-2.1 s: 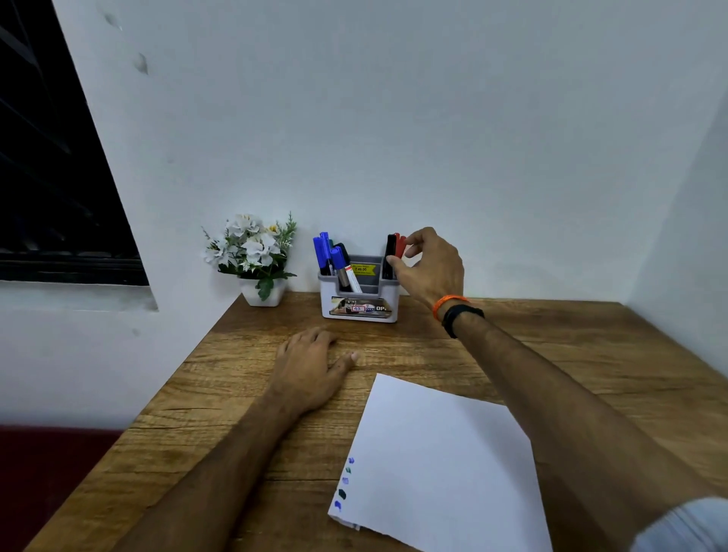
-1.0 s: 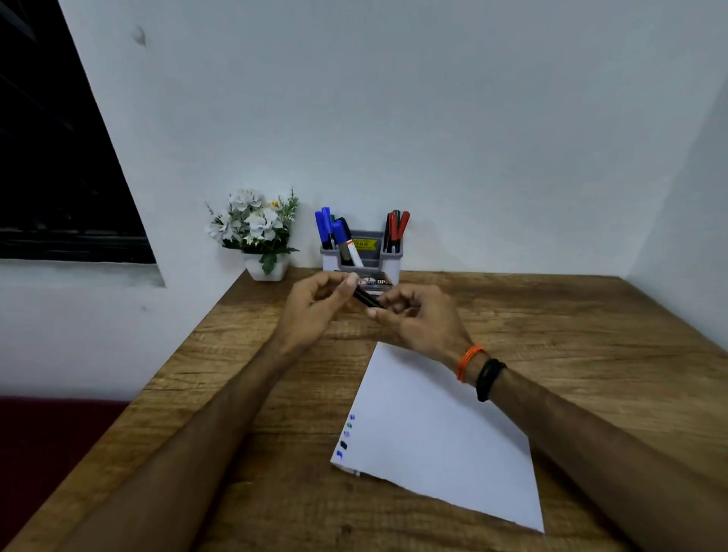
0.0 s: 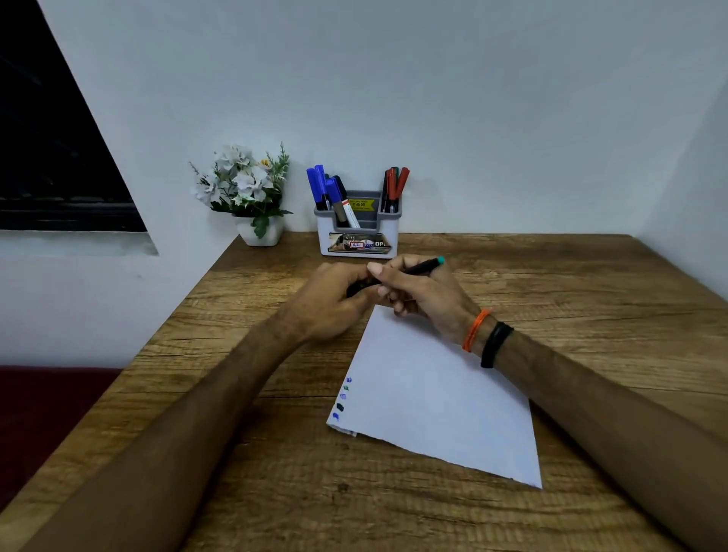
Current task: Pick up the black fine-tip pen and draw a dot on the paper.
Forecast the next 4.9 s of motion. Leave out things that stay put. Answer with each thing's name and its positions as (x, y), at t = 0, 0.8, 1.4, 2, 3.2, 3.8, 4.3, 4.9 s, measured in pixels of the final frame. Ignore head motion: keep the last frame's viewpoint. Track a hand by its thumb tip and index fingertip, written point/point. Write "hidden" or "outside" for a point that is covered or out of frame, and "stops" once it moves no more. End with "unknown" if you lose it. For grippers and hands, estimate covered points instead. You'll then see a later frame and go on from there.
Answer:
black fine-tip pen: (396, 274) (404, 272) (411, 307) (410, 326) (409, 326) (408, 326) (410, 323) (432, 281)
black pen cap: (358, 286) (358, 289) (341, 299) (340, 303) (339, 305) (338, 305) (339, 305) (341, 282)
left hand: (384, 286)/(382, 298) (400, 288)/(400, 284) (364, 313)/(369, 293) (364, 346)/(372, 298) (366, 349)/(372, 298) (366, 351)/(372, 300) (366, 349)/(372, 300) (355, 290)/(366, 283)
right hand: (371, 266)/(378, 280) (379, 263)/(389, 273) (373, 316)/(361, 324) (367, 350)/(364, 352) (367, 352)/(363, 355) (369, 352)/(364, 355) (369, 350)/(364, 353) (397, 275)/(390, 283)

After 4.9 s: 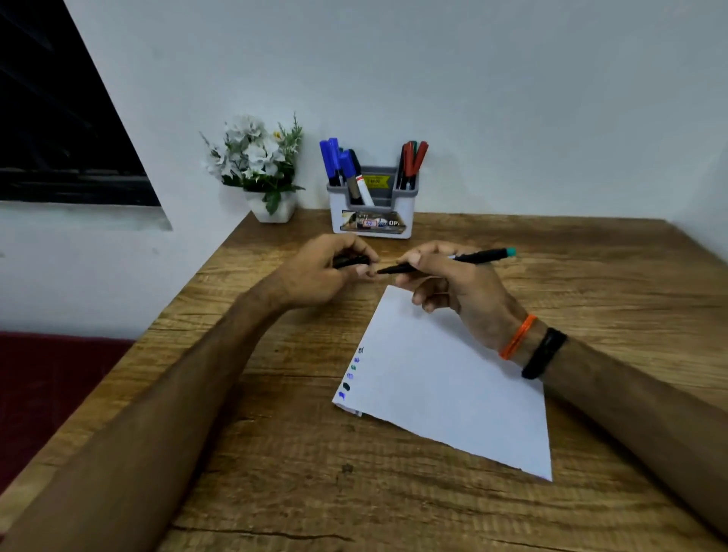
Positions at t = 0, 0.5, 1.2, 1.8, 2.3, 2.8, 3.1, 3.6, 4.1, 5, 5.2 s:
black fine-tip pen: (447, 262) (446, 254) (406, 255) (404, 256) (393, 245) (391, 245) (383, 200) (349, 77) (339, 147) (329, 149) (329, 149)
black pen cap: (351, 261) (361, 254) (357, 247) (362, 248) (360, 212) (382, 198) (382, 151) (355, 26) (336, 122) (328, 140) (328, 140)
left hand: (366, 269)/(377, 262) (370, 260)/(377, 249) (371, 236)/(376, 249) (378, 236)/(374, 257) (381, 222)/(347, 194) (398, 216)/(354, 180) (371, 255)/(352, 236) (373, 262)/(357, 245) stops
right hand: (410, 255)/(402, 263) (432, 247)/(418, 247) (417, 247)/(411, 256) (414, 250)/(417, 261) (400, 259)/(409, 196) (385, 262)/(384, 164) (373, 216)/(383, 120) (337, 97)/(358, 3) (331, 130)/(338, 100) (418, 164)/(429, 157) (406, 164)/(417, 154)

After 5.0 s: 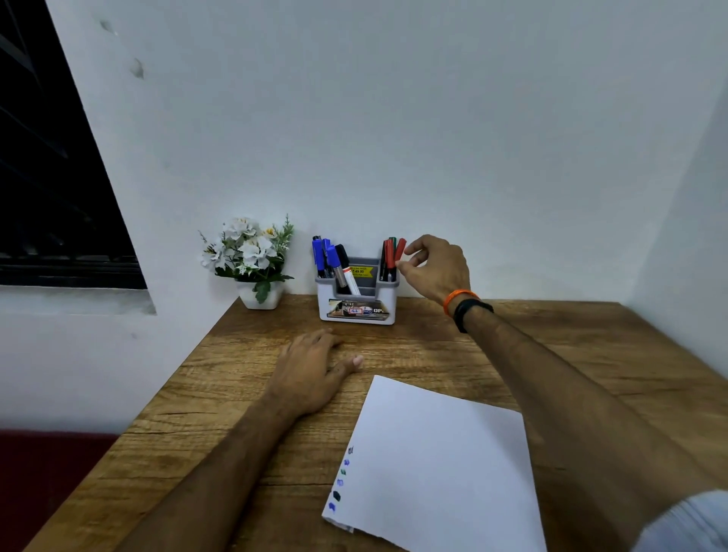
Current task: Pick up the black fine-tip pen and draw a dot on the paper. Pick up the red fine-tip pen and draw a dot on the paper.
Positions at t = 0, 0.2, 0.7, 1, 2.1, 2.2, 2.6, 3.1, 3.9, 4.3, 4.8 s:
red fine-tip pen: (389, 264) (389, 264) (382, 261) (381, 261) (386, 348) (390, 339) (400, 349) (409, 358) (418, 378) (411, 395) (409, 399)
red pen cap: (389, 254) (389, 254) (379, 251) (380, 250) (341, 353) (351, 360) (358, 368) (348, 371) (334, 377) stops
left hand: (360, 354)/(343, 335) (359, 354)/(344, 335) (359, 354)/(344, 334) (359, 355)/(342, 335) (369, 350)/(364, 343) (370, 352)/(367, 347) (386, 360)/(385, 365) (390, 364)/(395, 379) (367, 395)/(363, 365) (363, 414)/(364, 371) (362, 421)/(363, 371)
right hand: (399, 260)/(407, 253) (388, 259)/(397, 250) (375, 266)/(390, 272) (376, 263)/(391, 270) (391, 352)/(390, 342) (399, 335)/(394, 329) (382, 349)/(389, 354) (378, 345)/(401, 366) (383, 381)/(366, 390) (373, 415)/(366, 420) (371, 421)/(364, 425)

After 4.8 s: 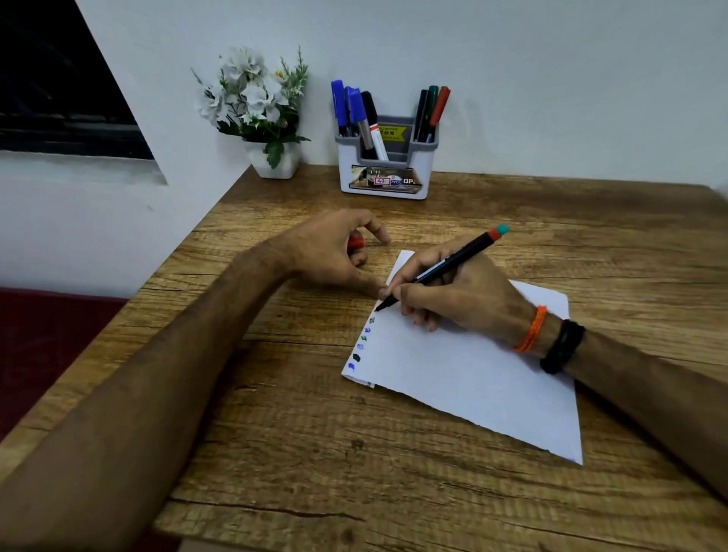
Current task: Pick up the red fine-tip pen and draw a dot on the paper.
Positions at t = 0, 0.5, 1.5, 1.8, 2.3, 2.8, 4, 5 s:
red fine-tip pen: (442, 267) (441, 267) (441, 265) (444, 266) (438, 261) (437, 261) (440, 257) (460, 238)
right hand: (397, 289)/(389, 292) (397, 289)/(391, 294) (396, 289)/(392, 292) (397, 287)/(387, 292) (396, 284)/(393, 293) (393, 284)/(392, 293) (397, 282)/(397, 291) (409, 254)/(404, 261)

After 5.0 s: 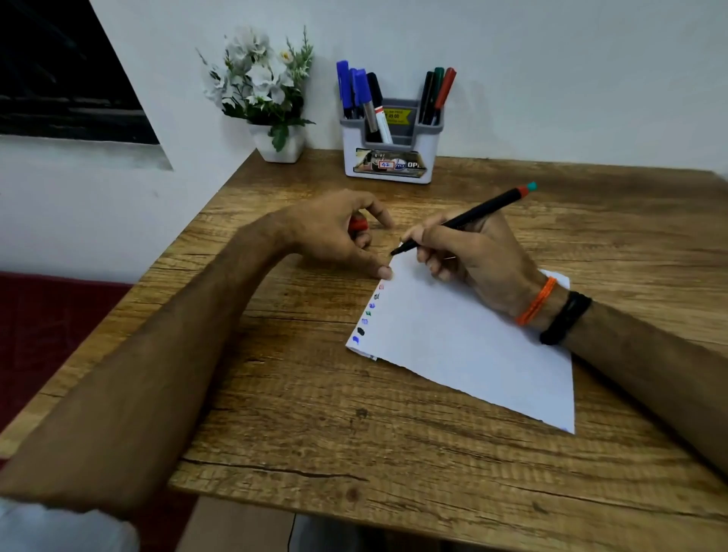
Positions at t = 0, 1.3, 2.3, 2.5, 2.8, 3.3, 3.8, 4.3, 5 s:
red fine-tip pen: (464, 219) (433, 197) (426, 185) (406, 181) (416, 169) (418, 130) outside (356, 47) (369, 78)
red pen cap: (358, 225) (375, 197) (370, 182) (369, 144) (402, 109) (425, 75) outside outside (368, 61)
left hand: (391, 270)/(392, 227) (392, 203)/(397, 196) (395, 182)/(393, 180) (392, 163)/(362, 133) (419, 143)/(374, 104) (393, 150)/(377, 146) (388, 203)/(369, 186) stops
right hand: (413, 234)/(408, 241) (449, 178)/(434, 186) (444, 186)/(445, 188) (417, 211)/(429, 178) (404, 211)/(436, 56) (399, 147)/(424, 34) (366, 8)/outside (348, 22)/outside (431, 59)/(429, 53)

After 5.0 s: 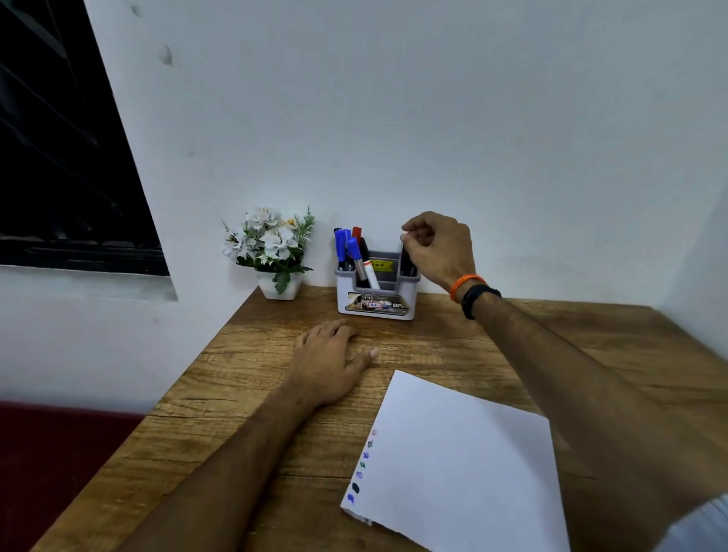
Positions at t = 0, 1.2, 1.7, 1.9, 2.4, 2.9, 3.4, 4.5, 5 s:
red fine-tip pen: hidden (420, 226) (403, 336) (401, 347) (407, 322) (414, 341) (419, 337) (440, 375) (437, 381)
red pen cap: hidden (432, 196) (388, 324) (377, 337) (371, 336) (371, 344) (370, 353) (352, 362) (351, 364)
left hand: (375, 345)/(358, 326) (376, 347)/(358, 327) (381, 323)/(380, 312) (384, 339)/(382, 327) (380, 342)/(379, 330) (404, 351)/(402, 362) (412, 347)/(414, 353) (386, 389)/(382, 359) (389, 405)/(385, 362)
right hand: (407, 234)/(405, 229) (420, 203)/(430, 211) (385, 335)/(393, 324) (380, 357)/(394, 329) (406, 324)/(407, 318) (390, 329)/(407, 347) (398, 326)/(415, 342) (393, 398)/(387, 397) (392, 406)/(389, 411)

